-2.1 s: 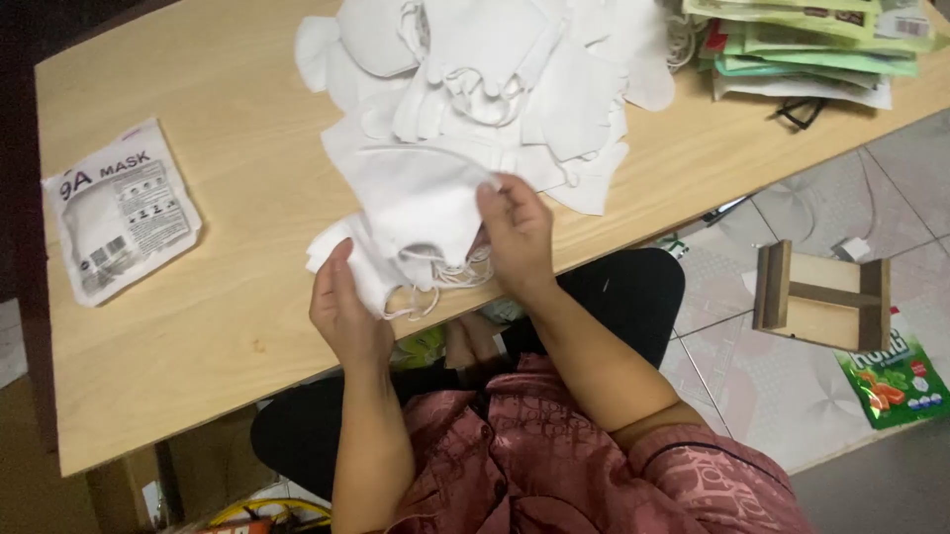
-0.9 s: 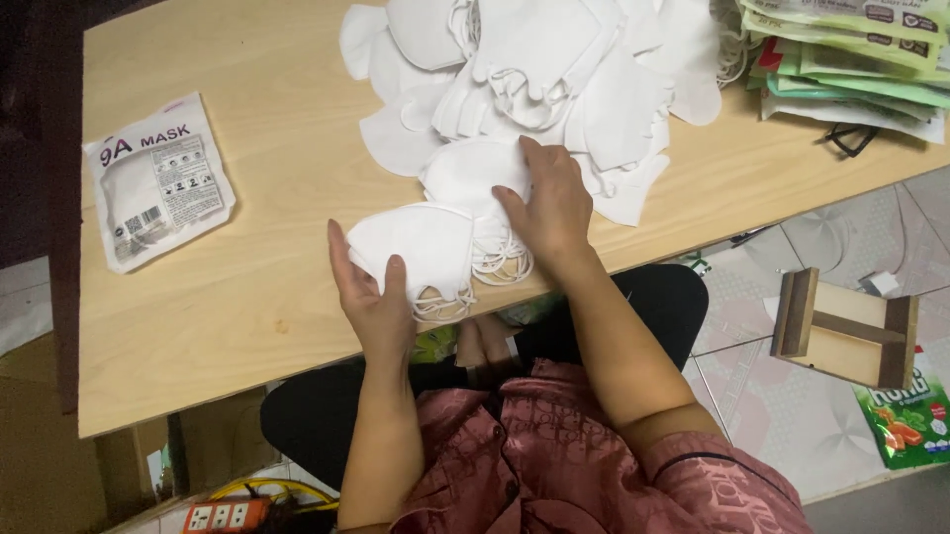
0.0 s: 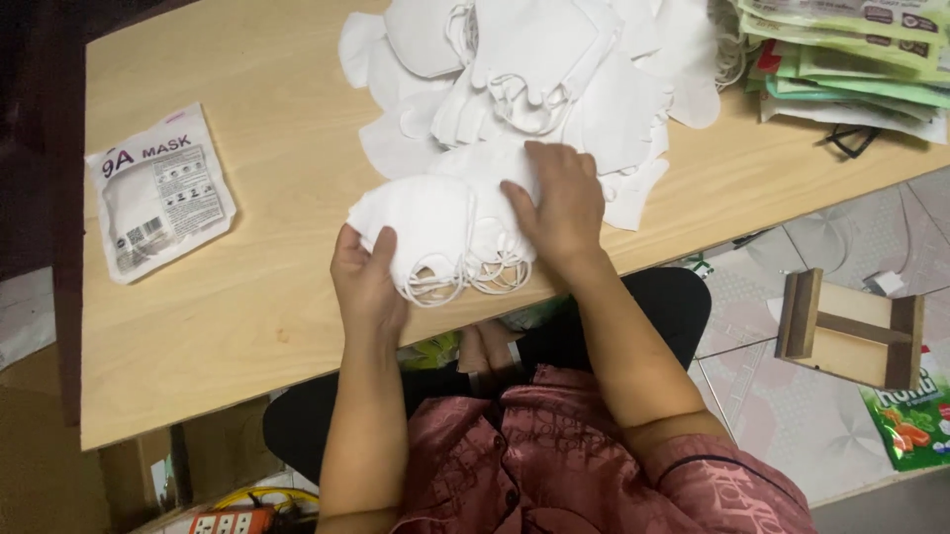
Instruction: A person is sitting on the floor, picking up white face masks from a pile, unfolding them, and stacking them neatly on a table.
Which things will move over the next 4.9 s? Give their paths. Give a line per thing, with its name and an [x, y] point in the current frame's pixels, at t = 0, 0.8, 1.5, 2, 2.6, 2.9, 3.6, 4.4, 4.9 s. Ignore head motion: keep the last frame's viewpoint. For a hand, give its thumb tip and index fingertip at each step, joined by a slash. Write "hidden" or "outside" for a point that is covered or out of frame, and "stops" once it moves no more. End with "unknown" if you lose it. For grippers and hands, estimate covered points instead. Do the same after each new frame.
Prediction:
stack of white face masks: [414, 227] [417, 242] [421, 236] [405, 249] [421, 240] [403, 244] [400, 238] [396, 242] [391, 248]
white face mask: [487, 181] [434, 219] hidden hidden hidden hidden hidden hidden hidden
white face mask: hidden hidden [497, 184] [442, 210] hidden hidden hidden hidden hidden
white face mask: hidden hidden hidden hidden [503, 183] [480, 170] hidden hidden hidden
white face mask: hidden hidden hidden hidden hidden hidden [499, 196] [493, 193] [451, 240]
left hand: [389, 230]/[370, 209] [351, 235]/[379, 227] [392, 247]/[386, 228] [355, 243]/[386, 220] [395, 250]/[389, 233] [365, 244]/[384, 230] [368, 256]/[352, 240] [371, 260]/[366, 244] [352, 255]/[375, 237]
right hand: [510, 188]/[531, 147] [466, 212]/[487, 169] [513, 199]/[527, 185] [489, 212]/[508, 201] [519, 206]/[535, 174] [527, 178]/[556, 153] [533, 205]/[556, 166] [539, 183]/[551, 178] [520, 190]/[528, 182]

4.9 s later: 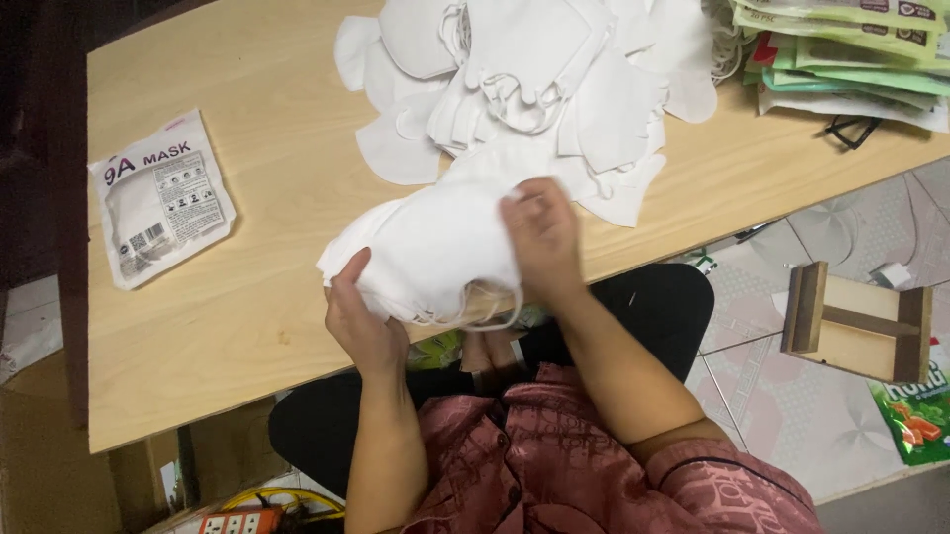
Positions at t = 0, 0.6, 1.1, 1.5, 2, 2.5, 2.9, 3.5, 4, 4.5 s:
stack of white face masks: [383, 258] [402, 257] [400, 261] [406, 269] [413, 274] [402, 264] [397, 262] [414, 274] stops
white face mask: hidden [497, 193] [510, 176] [422, 245] [417, 253] hidden hidden hidden hidden hidden
white face mask: hidden hidden hidden hidden hidden [490, 203] [494, 185] [440, 274] hidden hidden
white face mask: hidden hidden hidden hidden hidden hidden hidden hidden [491, 192] [434, 256]
left hand: [344, 267]/[367, 247] [370, 269]/[325, 249] [359, 272]/[367, 256] [353, 271]/[377, 255] [349, 273]/[344, 242] [371, 277]/[363, 253] [356, 274]/[361, 258] [401, 272]/[393, 260] [383, 276]/[381, 260] [393, 272]/[381, 258]
right hand: [509, 197]/[517, 189] [531, 196]/[557, 153] [571, 171]/[582, 167] [476, 228]/[482, 221] [476, 231]/[480, 223] [516, 220]/[527, 190] [533, 191]/[538, 183] [461, 257]/[459, 240] [520, 190]/[534, 178] [464, 245]/[469, 222]

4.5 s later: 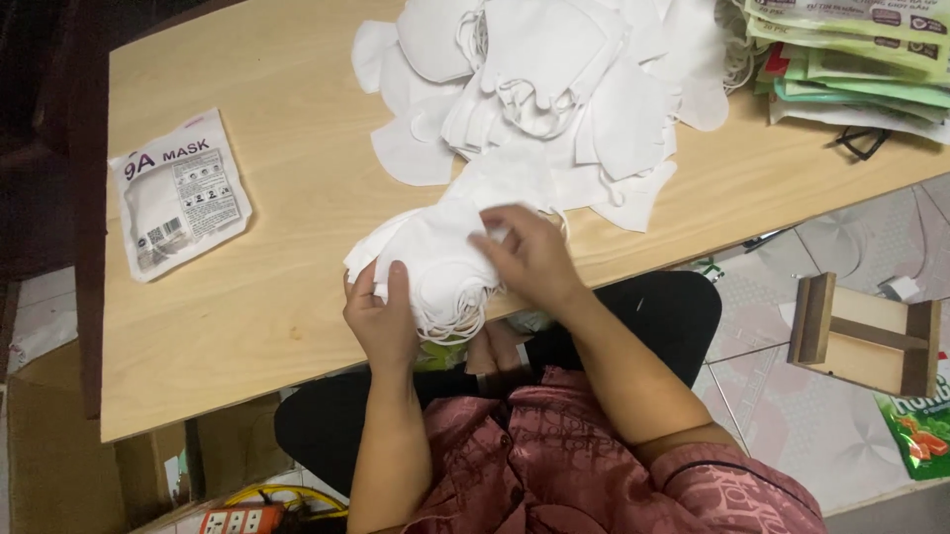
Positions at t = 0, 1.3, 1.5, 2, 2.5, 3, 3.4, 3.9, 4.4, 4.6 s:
stack of white face masks: [425, 267] [424, 263] [424, 262] [401, 248] [406, 193] [388, 175] stops
stack of white face masks: hidden hidden hidden hidden [523, 176] [513, 170] [446, 243] [445, 247] [436, 251] [428, 264]
white face mask: hidden [487, 199] [515, 181] [519, 174] hidden hidden hidden hidden hidden hidden
white face mask: hidden hidden hidden hidden hidden hidden [521, 171] [517, 184] [520, 193] [482, 223]
left hand: [401, 266]/[389, 253] [396, 268]/[396, 253] [397, 266]/[395, 251] [366, 257]/[361, 242] [383, 192]/[381, 177] [405, 183]/[380, 159] [421, 250]/[414, 229] [420, 257]/[380, 221] [387, 250]/[411, 233] [367, 259]/[407, 229]
right hand: [472, 242]/[478, 219] [500, 223]/[519, 205] [535, 195]/[551, 186] [515, 219]/[518, 212] [540, 207]/[563, 168] [543, 184]/[573, 148] [541, 192]/[568, 151] [552, 197]/[573, 158] [577, 204]/[569, 194] [545, 223]/[534, 213]

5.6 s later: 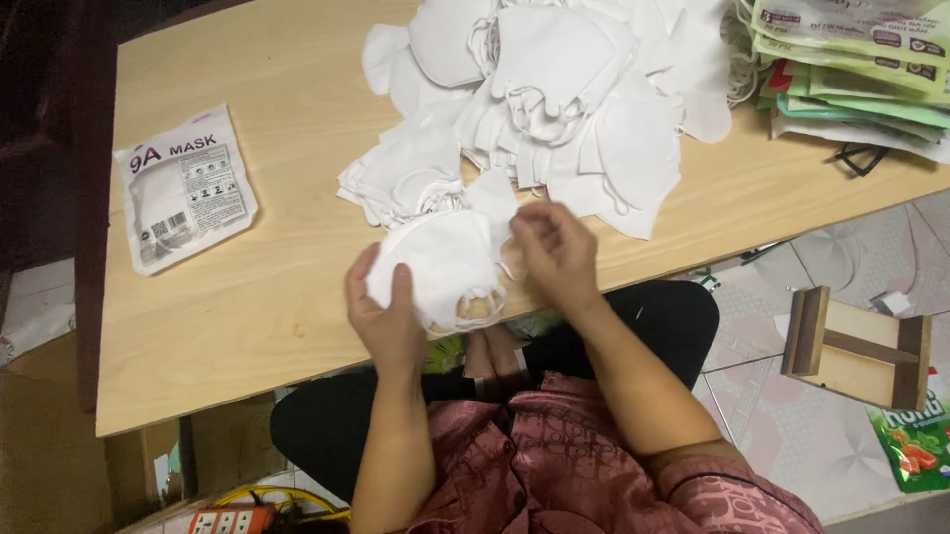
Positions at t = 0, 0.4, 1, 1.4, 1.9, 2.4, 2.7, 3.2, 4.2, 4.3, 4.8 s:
stack of white face masks: [438, 267] [425, 266] [414, 277] [422, 277] [406, 288] [393, 297] [405, 292] stops
white face mask: [493, 199] [485, 216] [480, 218] hidden hidden hidden hidden hidden hidden hidden hidden
left hand: [397, 267]/[370, 245] [386, 274]/[379, 254] [367, 270]/[383, 255] [394, 270]/[390, 259] [369, 286]/[347, 259] [324, 279]/[357, 265] [364, 285]/[358, 267] [367, 285]/[372, 273] [361, 285]/[366, 285] [361, 285]/[367, 285] [362, 292]/[356, 277]
right hand: [511, 222]/[517, 211] [505, 228]/[511, 213] [510, 219]/[516, 210] [449, 279]/[449, 263] [430, 188]/[422, 165] [425, 264]/[422, 255] [436, 231]/[422, 214] [461, 199]/[454, 178] [436, 182]/[431, 175] [431, 197]/[425, 178] [440, 195]/[431, 182]

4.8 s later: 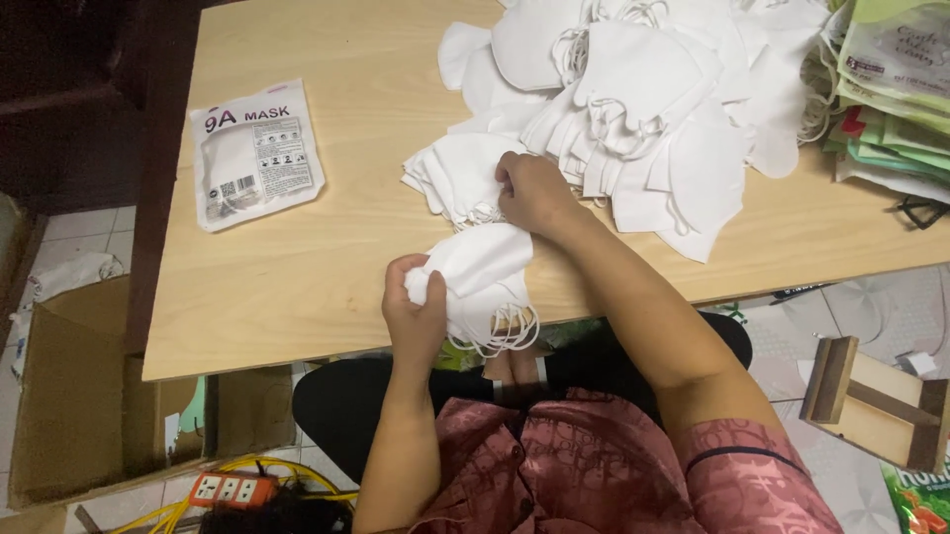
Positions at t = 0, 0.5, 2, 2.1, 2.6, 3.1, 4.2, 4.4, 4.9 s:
left hand: [432, 274]/[427, 259] [412, 268]/[436, 260] [448, 272]/[449, 269] [447, 271]/[449, 270] [447, 272]/[446, 268] [423, 266]/[443, 257] [448, 277]/[452, 266] stops
right hand: [511, 193]/[503, 179] [517, 266]/[498, 265] [509, 193]/[497, 181] [509, 192]/[499, 181] [512, 194]/[503, 181] [527, 270]/[513, 265] [508, 189]/[497, 180] [522, 193]/[503, 173] [474, 212]/[473, 189]

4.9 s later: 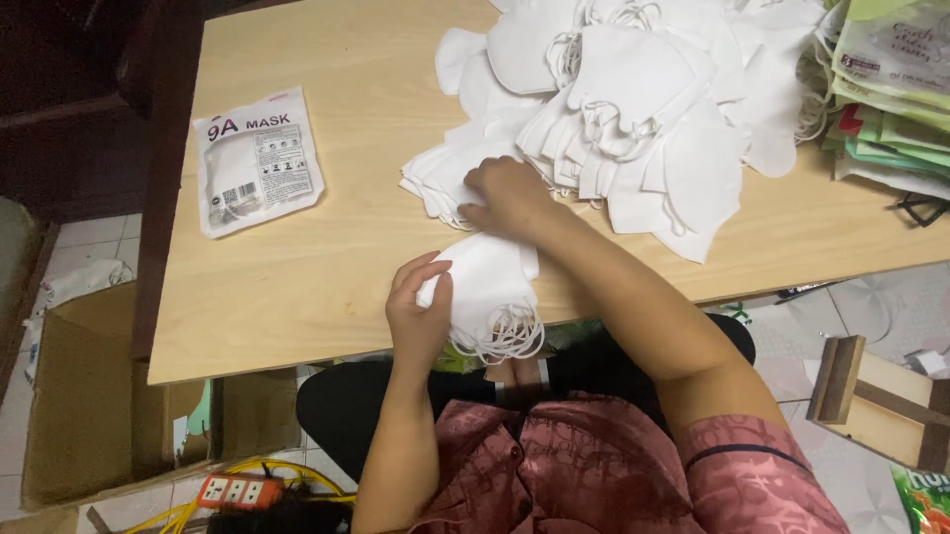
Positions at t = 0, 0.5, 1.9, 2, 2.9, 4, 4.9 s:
stack of white face masks: [485, 288] [487, 285] [486, 233] [477, 200] [513, 219] [523, 212] [538, 215]
left hand: [444, 274]/[449, 262] [447, 276]/[451, 263] [429, 213]/[447, 204] [419, 190]/[449, 183] [487, 258]/[482, 220] [542, 246]/[482, 167] [554, 270]/[522, 153]
right hand: [472, 209]/[473, 188] [500, 154]/[497, 146] [547, 236]/[532, 188] [540, 218]/[537, 182] [550, 271]/[560, 151] [536, 252]/[549, 176] [553, 247]/[552, 172]

